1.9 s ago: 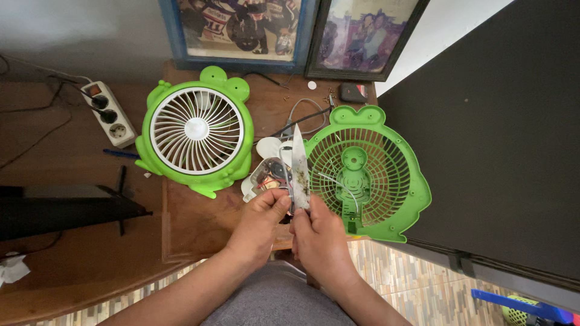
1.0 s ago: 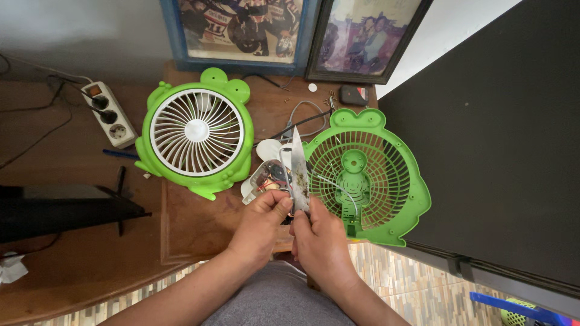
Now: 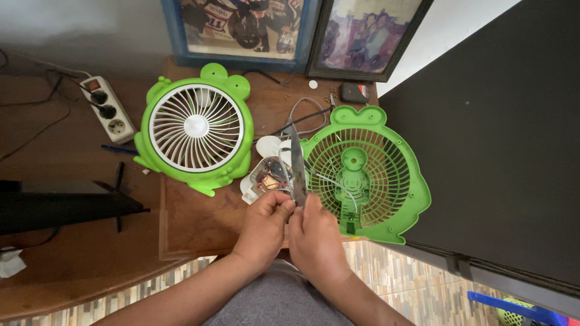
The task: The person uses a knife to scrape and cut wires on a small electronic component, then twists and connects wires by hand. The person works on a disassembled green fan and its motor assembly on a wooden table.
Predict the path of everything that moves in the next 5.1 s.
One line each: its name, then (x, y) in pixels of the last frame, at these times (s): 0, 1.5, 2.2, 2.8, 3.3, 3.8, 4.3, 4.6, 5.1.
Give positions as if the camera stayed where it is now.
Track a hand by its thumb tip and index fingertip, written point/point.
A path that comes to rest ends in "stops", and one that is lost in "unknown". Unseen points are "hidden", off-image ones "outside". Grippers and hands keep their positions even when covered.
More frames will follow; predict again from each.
kitchen knife with wooden handle: (299, 187) (319, 191) (306, 187) stops
right hand: (296, 212)/(304, 213) (318, 220)/(313, 198) (304, 209)/(302, 203) (301, 214)/(304, 212) (296, 212)/(307, 213) (302, 213)/(305, 218) (303, 215)/(307, 219) (297, 216)/(306, 217) (295, 217)/(307, 218)

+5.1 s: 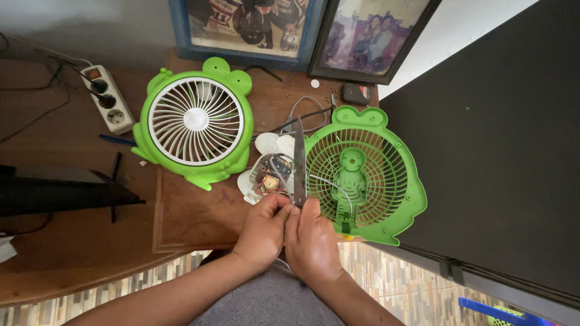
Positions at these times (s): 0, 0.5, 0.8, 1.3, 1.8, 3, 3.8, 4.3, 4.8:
kitchen knife with wooden handle: (300, 187) (323, 184) (310, 188) (306, 190) (303, 190) stops
right hand: (292, 213)/(304, 216) (307, 208)/(308, 195) (296, 209)/(301, 201) (299, 211)/(303, 209) (298, 211)/(303, 208) (300, 219)/(300, 210) (299, 216)/(299, 204) (297, 217)/(297, 203) (297, 216)/(302, 207)

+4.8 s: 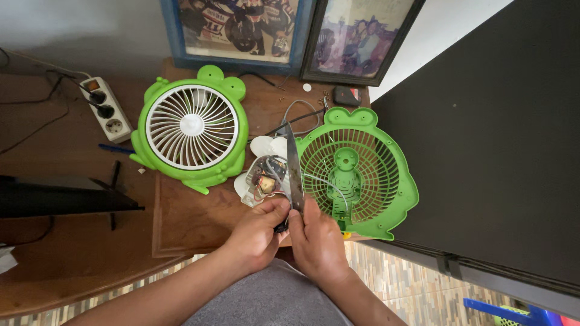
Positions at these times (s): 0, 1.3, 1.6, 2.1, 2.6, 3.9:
kitchen knife with wooden handle: (296, 188) (309, 189) (308, 191) (305, 190) (312, 193) (320, 194)

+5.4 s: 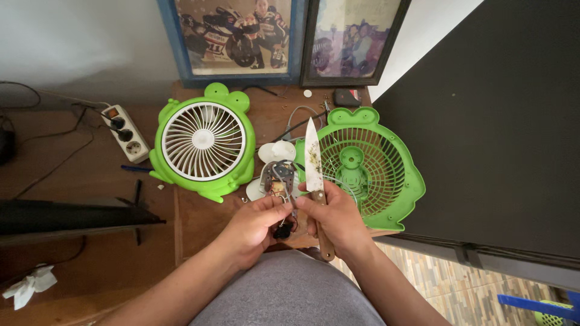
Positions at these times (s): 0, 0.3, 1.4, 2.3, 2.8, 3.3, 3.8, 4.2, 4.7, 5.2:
kitchen knife with wooden handle: (316, 186) (315, 189) (332, 187) (332, 189) (327, 190) (331, 187) (336, 191) (324, 187) (319, 183) (311, 168)
left hand: (288, 204)/(290, 208) (284, 203)/(287, 206) (277, 208)/(286, 196) (271, 207)/(281, 197) (268, 206)/(277, 196) (268, 205)/(277, 195) (265, 208)/(276, 198) (263, 212)/(273, 203) (282, 223)/(271, 208) (280, 199)/(273, 192)
right hand: (299, 200)/(300, 191) (301, 204)/(300, 191) (316, 199)/(317, 192) (316, 201)/(316, 194) (314, 203)/(312, 195) (319, 201)/(317, 189) (321, 206)/(321, 199) (309, 204)/(307, 195) (304, 200)/(302, 190) (298, 193)/(296, 180)

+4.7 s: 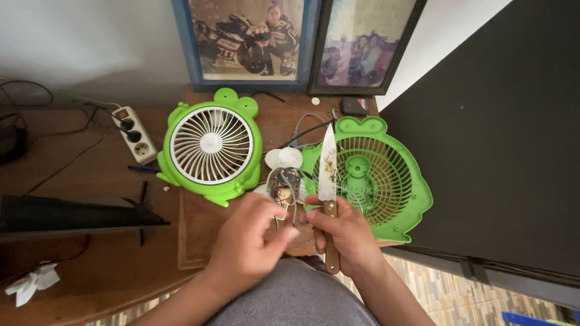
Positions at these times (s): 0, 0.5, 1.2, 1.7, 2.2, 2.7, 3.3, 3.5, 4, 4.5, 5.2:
kitchen knife with wooden handle: (328, 197) (320, 181) (325, 247) (231, 237) (246, 233) (233, 240) stops
left hand: (288, 234)/(277, 218) (287, 210)/(280, 202) (253, 175)/(253, 172) (261, 165)/(261, 163) (264, 171)/(264, 170) (280, 181)/(282, 183) (287, 187)/(287, 182) (288, 187)/(285, 183) (289, 190)/(284, 186) (289, 195)/(285, 189) (283, 195)/(280, 187)
right hand: (311, 211)/(309, 201) (305, 204)/(303, 191) (346, 270)/(328, 224) (247, 249)/(236, 235) (247, 249)/(237, 234) (290, 186)/(289, 178) (294, 190)/(294, 188) (295, 191)/(295, 191) stops

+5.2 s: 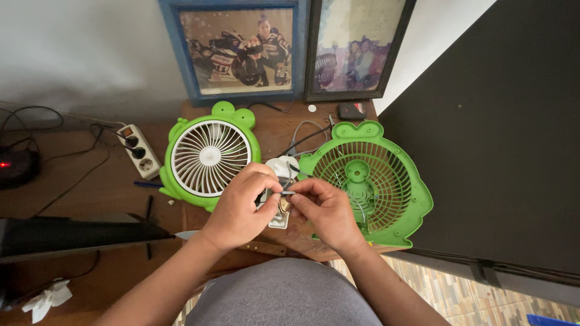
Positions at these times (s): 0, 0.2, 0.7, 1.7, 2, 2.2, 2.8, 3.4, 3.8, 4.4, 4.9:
left hand: (279, 198)/(275, 190) (277, 197)/(274, 189) (280, 203)/(272, 196) (272, 197)/(268, 190) (278, 201)/(275, 193) (276, 200)/(273, 192) (277, 200)/(277, 195) (272, 197)/(271, 193) (272, 196)/(270, 194) (274, 195)/(273, 193) (265, 188)/(267, 186)
right hand: (294, 198)/(290, 193) (288, 202)/(287, 192) (286, 204)/(290, 199) (288, 202)/(287, 198) (288, 202)/(287, 198) (292, 202)/(286, 198) (289, 200)/(286, 205) (286, 200)/(285, 204) (286, 200)/(284, 207) (286, 198)/(285, 203) (284, 189)/(285, 195)

